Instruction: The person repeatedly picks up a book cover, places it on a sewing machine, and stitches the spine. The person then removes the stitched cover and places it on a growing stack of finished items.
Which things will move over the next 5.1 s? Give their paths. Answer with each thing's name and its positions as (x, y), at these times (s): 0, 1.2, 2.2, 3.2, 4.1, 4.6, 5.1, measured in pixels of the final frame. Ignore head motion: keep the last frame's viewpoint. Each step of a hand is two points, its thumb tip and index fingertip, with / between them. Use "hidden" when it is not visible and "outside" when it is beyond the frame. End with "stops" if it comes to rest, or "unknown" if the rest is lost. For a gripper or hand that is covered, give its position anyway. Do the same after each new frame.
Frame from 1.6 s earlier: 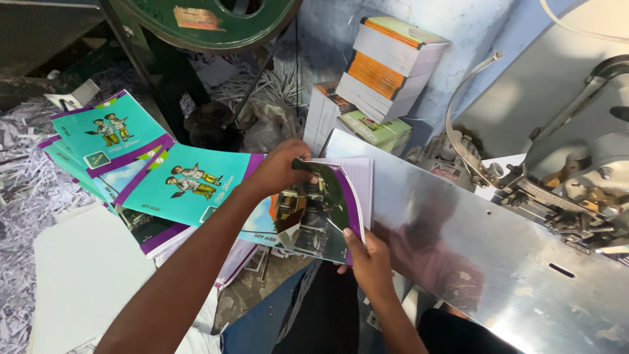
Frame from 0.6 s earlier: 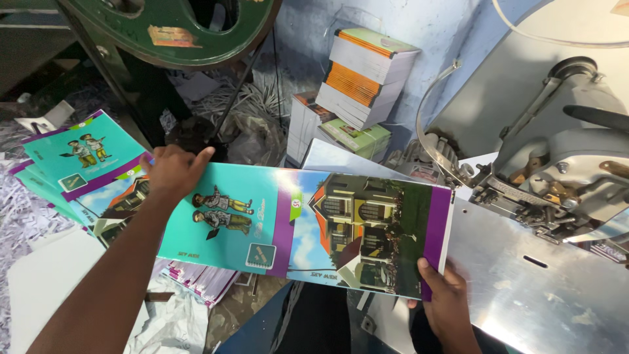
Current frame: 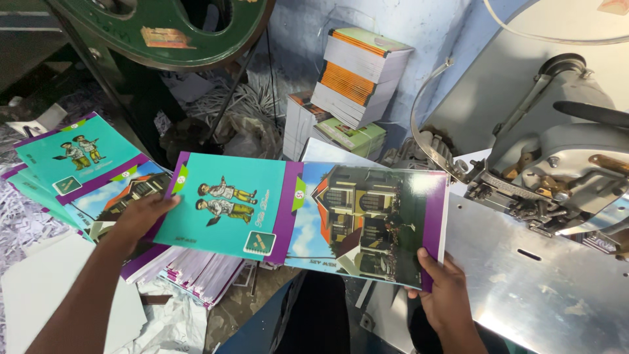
teal and blue notebook with purple bands: (287, 213) (262, 198) (218, 178) (286, 176) (351, 212) (372, 221) (381, 224)
left hand: (176, 201)/(175, 203) (106, 142)/(101, 130) (71, 106)/(67, 87) (190, 102)/(188, 87) (265, 132)/(268, 119) (280, 141)/(284, 128) (288, 143)/(291, 130)
right hand: (423, 251)/(415, 249) (454, 245)/(445, 237) (392, 239)/(380, 224) (420, 215)/(414, 208) (496, 258)/(511, 276) (526, 267)/(568, 246) (537, 269)/(567, 239)

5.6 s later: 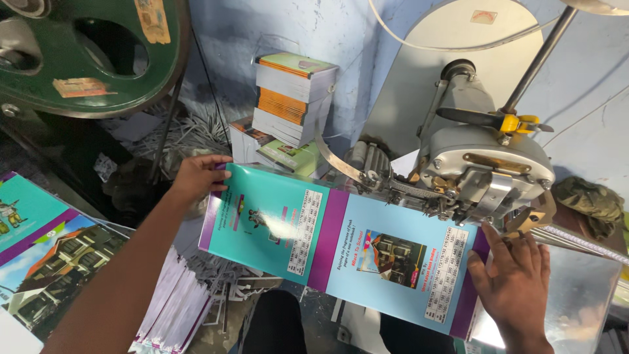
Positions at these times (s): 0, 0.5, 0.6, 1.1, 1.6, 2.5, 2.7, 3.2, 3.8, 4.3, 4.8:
teal and blue notebook with purple bands: (327, 240) (326, 239) (325, 239) (325, 241) (352, 247) (372, 254) (379, 256) (401, 262) (412, 265) (420, 268) (446, 276)
left hand: (227, 175)/(231, 162) (224, 175)/(227, 161) (223, 175)/(225, 161) (223, 177)/(220, 162) (246, 184)/(245, 165) (263, 188)/(262, 170) (270, 190)/(268, 171) (287, 195)/(285, 177) (297, 197)/(295, 178) (302, 201)/(291, 177) (323, 211)/(322, 192)
right hand: (469, 258)/(489, 226) (467, 258)/(484, 225) (467, 258)/(484, 225) (468, 258)/(485, 225) (501, 267)/(521, 238) (521, 272)/(544, 241) (516, 258)/(552, 244) (465, 247)/(480, 219) (477, 251)/(493, 225) (479, 252)/(502, 225) (458, 249)/(476, 221)

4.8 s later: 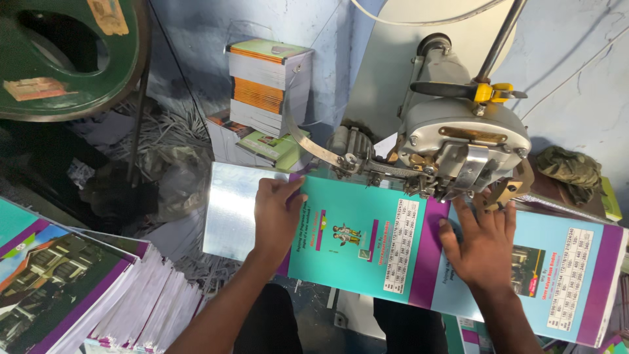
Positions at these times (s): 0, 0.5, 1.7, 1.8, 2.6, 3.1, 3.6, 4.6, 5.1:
teal and blue notebook with purple bands: (429, 253) (454, 256) (475, 258) (482, 261) (511, 265) (517, 267) (555, 275) (580, 276) (585, 283)
left hand: (303, 197)/(301, 179) (324, 206)/(322, 182) (337, 207)/(339, 184) (345, 209)/(346, 186) (373, 222)/(372, 202) (378, 223)/(378, 203) (399, 232)/(402, 206) (406, 246)/(412, 217) (406, 252)/(414, 221)
right hand: (441, 225)/(457, 196) (464, 228)/(479, 197) (448, 226)/(470, 192) (443, 226)/(461, 194) (467, 234)/(484, 207) (461, 229)/(491, 208) (447, 227)/(461, 195) (465, 229)/(483, 197) (505, 251)/(515, 201)

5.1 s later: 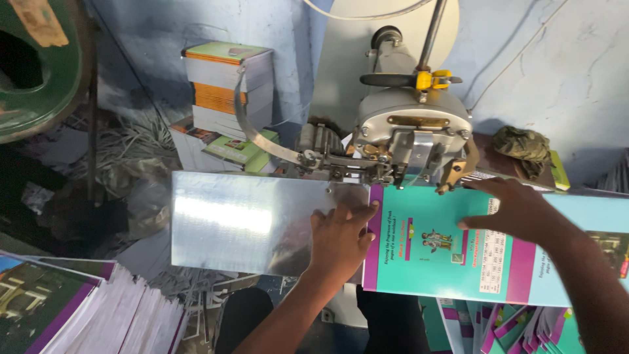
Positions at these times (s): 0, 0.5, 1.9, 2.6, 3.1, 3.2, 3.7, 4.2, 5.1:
teal and blue notebook with purple bands: (524, 248) (543, 253) outside outside outside outside outside stops
left hand: (372, 237)/(377, 207) (383, 240)/(390, 214) (511, 316)/(542, 282) (505, 313)/(529, 280) (505, 314)/(525, 284) (507, 313)/(528, 283) (467, 287)/(482, 272) (385, 248)/(389, 242) (262, 211)/(248, 187)
right hand: (462, 228)/(469, 181) (523, 240)/(519, 188) outside outside outside outside (584, 318)/(598, 296) (465, 269)/(474, 239) (340, 224)/(342, 201)

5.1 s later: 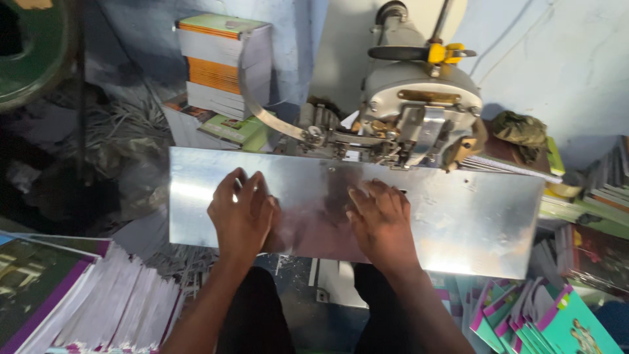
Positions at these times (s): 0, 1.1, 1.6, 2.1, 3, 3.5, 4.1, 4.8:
teal and blue notebook with purple bands: (12, 270) (12, 270) (12, 270) (12, 270) outside outside outside outside
left hand: (269, 200)/(255, 174) (206, 229)/(191, 202) (99, 292)/(35, 258) (63, 316)/(10, 311) (18, 336)/outside (27, 352)/(26, 352) (106, 337)/(84, 343) (109, 290)/(101, 290)
right hand: (351, 214)/(353, 191) (246, 198)/(241, 164) (241, 201)/(236, 166) (244, 202)/(240, 167) (244, 201)/(241, 166) (137, 298)/(144, 254) (138, 299)/(137, 299) (167, 276)/(164, 266)

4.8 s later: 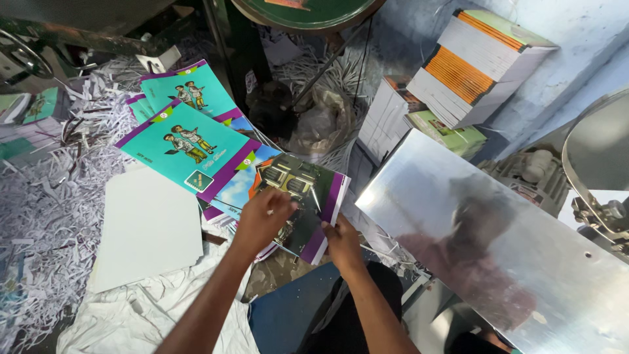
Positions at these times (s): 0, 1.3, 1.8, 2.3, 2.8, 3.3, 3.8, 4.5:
teal and blue notebook with purple bands: (229, 171) (235, 183) (239, 184) (246, 184) (254, 184) (286, 188) (327, 200) (337, 205)
left hand: (292, 208)/(285, 203) (313, 179)/(311, 159) (315, 178)/(316, 168) (319, 184)/(315, 173) (329, 184)/(326, 173) (350, 182)/(345, 163) (310, 165)/(291, 145) (265, 136)/(241, 124)
right hand: (324, 223)/(322, 213) (337, 225)/(336, 219) (342, 224)/(343, 220) (347, 225)/(362, 190) (346, 237)/(346, 235) (394, 243)/(384, 244) (459, 268)/(449, 268) (477, 278)/(464, 277)

